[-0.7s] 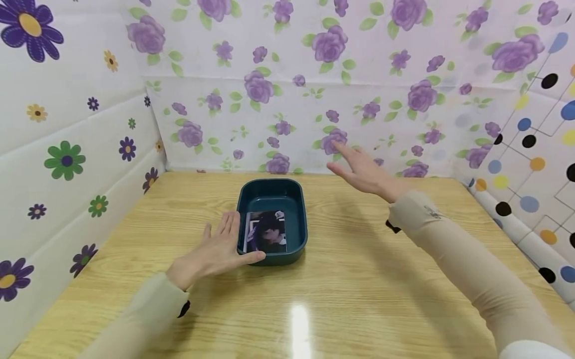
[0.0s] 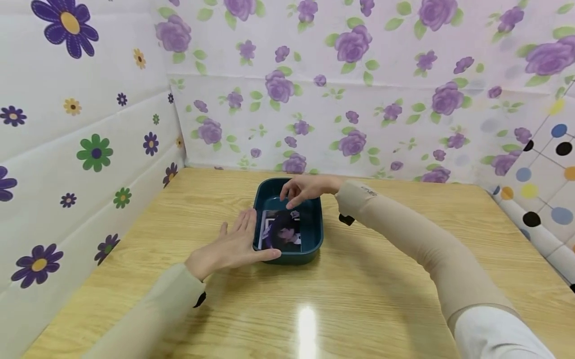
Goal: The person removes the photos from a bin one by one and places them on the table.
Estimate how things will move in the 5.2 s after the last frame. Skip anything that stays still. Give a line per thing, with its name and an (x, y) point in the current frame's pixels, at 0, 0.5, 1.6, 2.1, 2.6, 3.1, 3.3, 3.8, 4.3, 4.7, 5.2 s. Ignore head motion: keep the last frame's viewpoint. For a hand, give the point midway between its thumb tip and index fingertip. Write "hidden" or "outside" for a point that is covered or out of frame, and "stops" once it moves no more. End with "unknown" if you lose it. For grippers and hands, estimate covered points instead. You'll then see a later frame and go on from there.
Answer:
dark purple portrait photo: (280, 231) (280, 231) (281, 224) (292, 208) (348, 192) (363, 210) (363, 211) stops
right hand: (281, 201) (278, 212) (277, 205) (289, 183) (343, 173) (357, 194) (358, 195) (324, 175) (279, 198) (276, 213) (277, 214)

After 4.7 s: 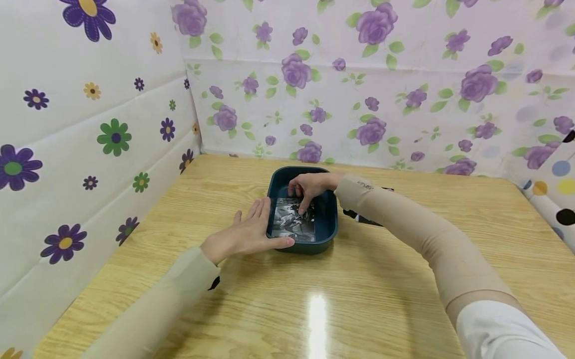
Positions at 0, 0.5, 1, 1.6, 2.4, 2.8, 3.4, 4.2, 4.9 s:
black-and-white group scene photo: (295, 219) (295, 218) (294, 209) (342, 175) (429, 209) stops
right hand: (290, 203) (291, 204) (290, 192) (340, 157) (416, 194) (415, 194) (335, 174) (297, 205) (299, 199)

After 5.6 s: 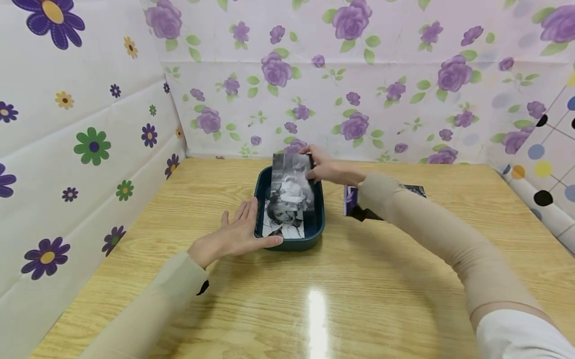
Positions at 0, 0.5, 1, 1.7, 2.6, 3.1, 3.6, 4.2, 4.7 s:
black-and-white photo of a figure in a white dress: (293, 182) (390, 168) (463, 202) (457, 207) stops
black-and-white close-up photo of a woman: (284, 219) (284, 219) (284, 219) (284, 219) (284, 219) (284, 219) (283, 217) (280, 205) (314, 168)
right hand: (300, 166) (395, 152) (454, 180) (452, 187) (317, 163) (285, 196) (286, 203) (282, 188) (321, 152)

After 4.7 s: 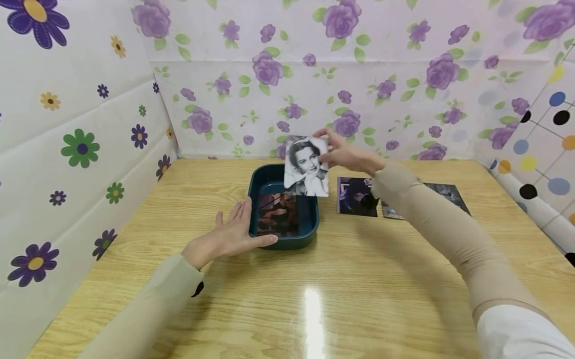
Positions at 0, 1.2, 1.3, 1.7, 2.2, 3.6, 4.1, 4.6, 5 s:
black-and-white close-up photo of a woman: (306, 167) (490, 200) (489, 201) (488, 205) stops
dark reddish photo: (278, 214) (278, 214) (278, 214) (278, 214) (278, 214) (276, 204) (298, 177) (365, 234) (367, 246)
right hand: (313, 151) (488, 180) unknown

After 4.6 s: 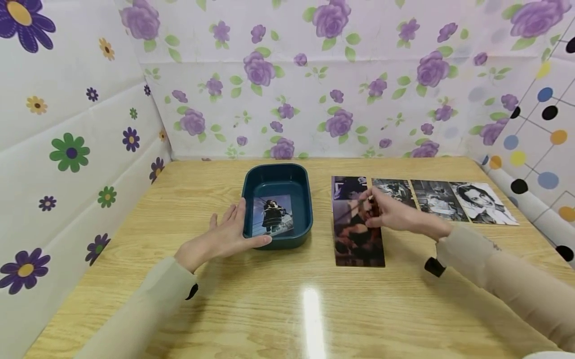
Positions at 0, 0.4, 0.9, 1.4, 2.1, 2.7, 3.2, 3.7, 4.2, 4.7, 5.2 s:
dark reddish photo: (358, 232) (360, 245) stops
blue photo of a figure in a black dress: (273, 215) (273, 215) (273, 215) (273, 215) (271, 216) (270, 210) (293, 181) (401, 232) (407, 252) stops
right hand: (356, 208) (356, 223) (302, 185) (272, 201) (274, 205) (271, 194) (303, 166) (396, 211) (404, 229) (324, 178) (273, 191)

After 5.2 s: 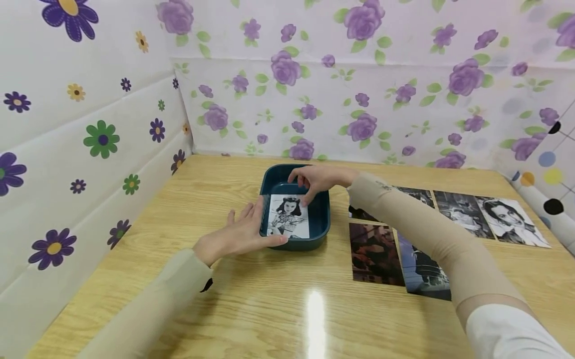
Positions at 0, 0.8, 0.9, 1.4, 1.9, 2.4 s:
white photo of a dark-haired woman: (288, 216) (288, 215) (288, 214) (294, 197) (368, 191) (496, 257)
right hand: (292, 191) (293, 204) (291, 200) (300, 179) (374, 175) (478, 222)

